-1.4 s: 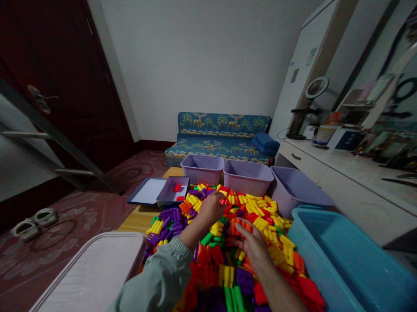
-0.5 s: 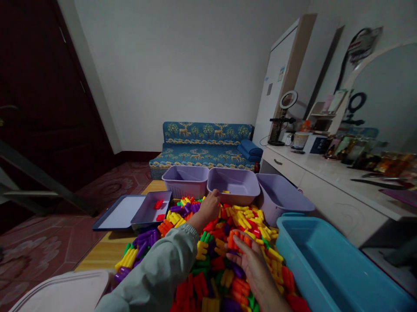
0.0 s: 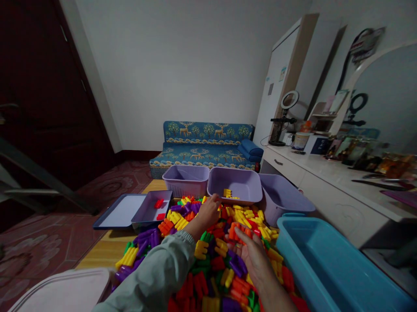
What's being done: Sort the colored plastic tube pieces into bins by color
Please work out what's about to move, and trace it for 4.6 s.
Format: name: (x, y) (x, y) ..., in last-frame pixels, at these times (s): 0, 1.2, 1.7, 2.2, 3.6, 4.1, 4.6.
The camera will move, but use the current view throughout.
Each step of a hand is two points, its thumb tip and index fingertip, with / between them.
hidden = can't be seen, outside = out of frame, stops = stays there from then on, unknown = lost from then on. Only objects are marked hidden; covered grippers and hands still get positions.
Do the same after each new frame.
bunch of orange tube pieces: (240, 232) (231, 225) (202, 182) (210, 204) (279, 197) (280, 196) hidden
left hand: (216, 211)/(223, 204) (190, 192)/(192, 191) (189, 198)/(193, 193) (192, 198)/(196, 189) (294, 292)/(321, 278) (303, 301)/(324, 278) outside/(305, 289)
right hand: (234, 228)/(237, 225) (227, 222)/(230, 219) (203, 175)/(201, 177) (208, 194)/(210, 196) (274, 188)/(274, 191) (274, 190)/(274, 191) (269, 170)/(273, 167)

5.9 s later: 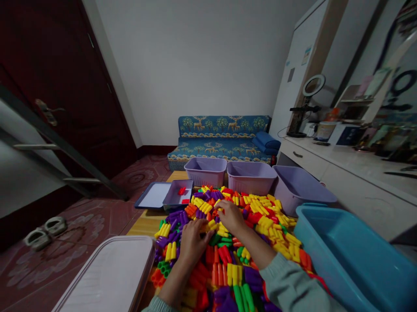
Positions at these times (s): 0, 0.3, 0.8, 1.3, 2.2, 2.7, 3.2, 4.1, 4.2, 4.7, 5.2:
orange tube piece: hidden hidden (195, 211) (219, 208) (281, 186) (308, 193) (295, 191) stops
orange tube piece: hidden hidden (216, 206) (232, 210) (283, 194) (312, 191) (304, 191) hidden hidden hidden hidden
yellow tube piece: hidden hidden hidden hidden hidden hidden hidden (216, 204) (218, 207) (224, 210) (228, 211)
yellow tube piece: hidden hidden hidden hidden hidden hidden hidden (251, 206) (249, 204) (232, 214) (233, 219)
left hand: (212, 231)/(210, 225) (198, 215)/(198, 208) (192, 216)/(198, 208) (218, 208)/(219, 211) (229, 225)/(228, 221) (228, 229)/(228, 218) (221, 185)/(217, 183) (220, 202)/(220, 196) (220, 204)/(219, 196) (218, 202)/(228, 199) (230, 212)/(230, 204)
right hand: (221, 211)/(214, 209) (212, 205)/(208, 203) (219, 207)/(218, 208) (225, 212)/(223, 206) (280, 185)/(280, 183) (310, 178)/(310, 179) (306, 176)/(306, 177) (253, 211)/(249, 203) (248, 208)/(248, 201) (226, 218)/(230, 208) (227, 224)/(228, 208)

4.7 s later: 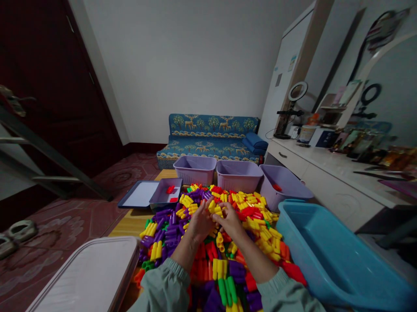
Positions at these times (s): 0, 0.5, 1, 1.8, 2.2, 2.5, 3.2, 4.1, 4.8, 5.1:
yellow tube piece: (212, 207) (215, 208) (214, 209) (223, 214) (222, 214) (221, 214) (224, 194) (234, 183) (237, 186) (241, 185)
yellow tube piece: (219, 211) (220, 215) (221, 211) (227, 218) (227, 218) (226, 217) (229, 196) (238, 185) (241, 189) (246, 188)
left hand: (205, 199)/(215, 196) (217, 209)/(218, 201) (212, 211)/(212, 200) (215, 219)/(221, 209) (213, 219)/(215, 222) (212, 217)/(214, 219) (215, 214)/(215, 219) (218, 217)/(218, 221) (217, 193)/(222, 182) (218, 193)/(222, 184)
right hand: (213, 215)/(218, 206) (214, 220)/(215, 205) (215, 214)/(217, 203) (217, 218)/(219, 210) (216, 216)/(218, 213) (215, 217)/(215, 214) (219, 196)/(222, 195) (234, 186)/(234, 182) (236, 187)/(236, 184) (239, 185)/(240, 184)

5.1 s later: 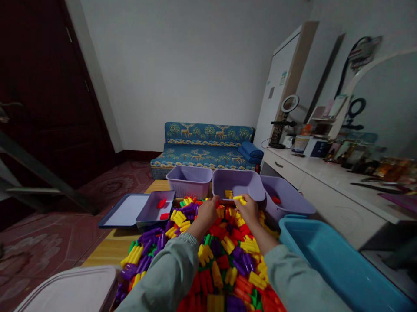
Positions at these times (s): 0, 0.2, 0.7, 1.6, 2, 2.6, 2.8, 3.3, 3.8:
purple tube piece: hidden hidden hidden (241, 260) (236, 259) (230, 251) (231, 248) (225, 245) (225, 252)
left hand: (213, 208)/(218, 197) (216, 209)/(219, 196) (211, 217)/(213, 202) (200, 245)/(208, 234) (194, 252)/(197, 245) (197, 264)/(206, 247) (198, 262)/(206, 243) (202, 250)/(205, 239) (195, 234)/(200, 226)
right hand: (235, 199)/(237, 197) (235, 191)/(237, 191) (234, 179)/(238, 179) (245, 249)/(241, 243) (246, 266)/(232, 250) (231, 257)/(225, 251) (228, 254)/(225, 247) (222, 248)/(221, 239) (220, 239)/(219, 240)

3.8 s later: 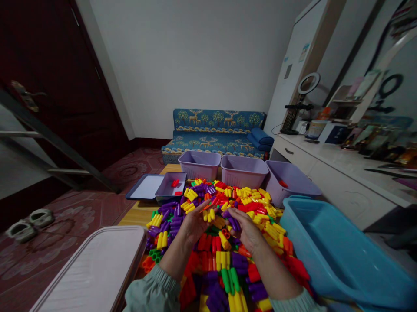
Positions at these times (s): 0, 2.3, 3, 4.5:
left hand: (206, 206)/(210, 201) (209, 159)/(209, 159) (212, 216)/(217, 215) (211, 197)/(208, 192)
right hand: (228, 210)/(228, 211) (226, 174)/(223, 176) (228, 214)/(219, 211) (222, 188)/(218, 189)

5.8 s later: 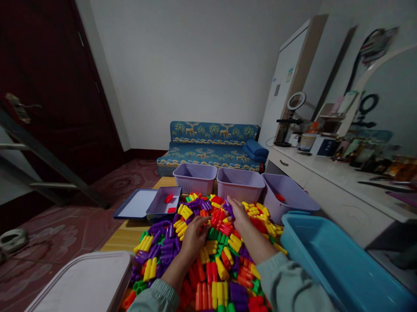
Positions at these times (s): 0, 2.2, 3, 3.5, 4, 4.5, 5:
purple tube piece: (229, 209) (210, 175) hidden hidden hidden hidden hidden
orange tube piece: hidden hidden hidden hidden hidden (231, 220) (205, 231)
left hand: (208, 224)/(213, 218) (200, 212)/(198, 206) (208, 240)/(214, 231) (208, 241)/(213, 234) (208, 241)/(213, 234) (207, 239)/(211, 234) (196, 236)/(200, 225)
right hand: (226, 195)/(226, 200) (220, 162)/(214, 168) (224, 229)/(224, 223) (243, 221)/(240, 217) unknown

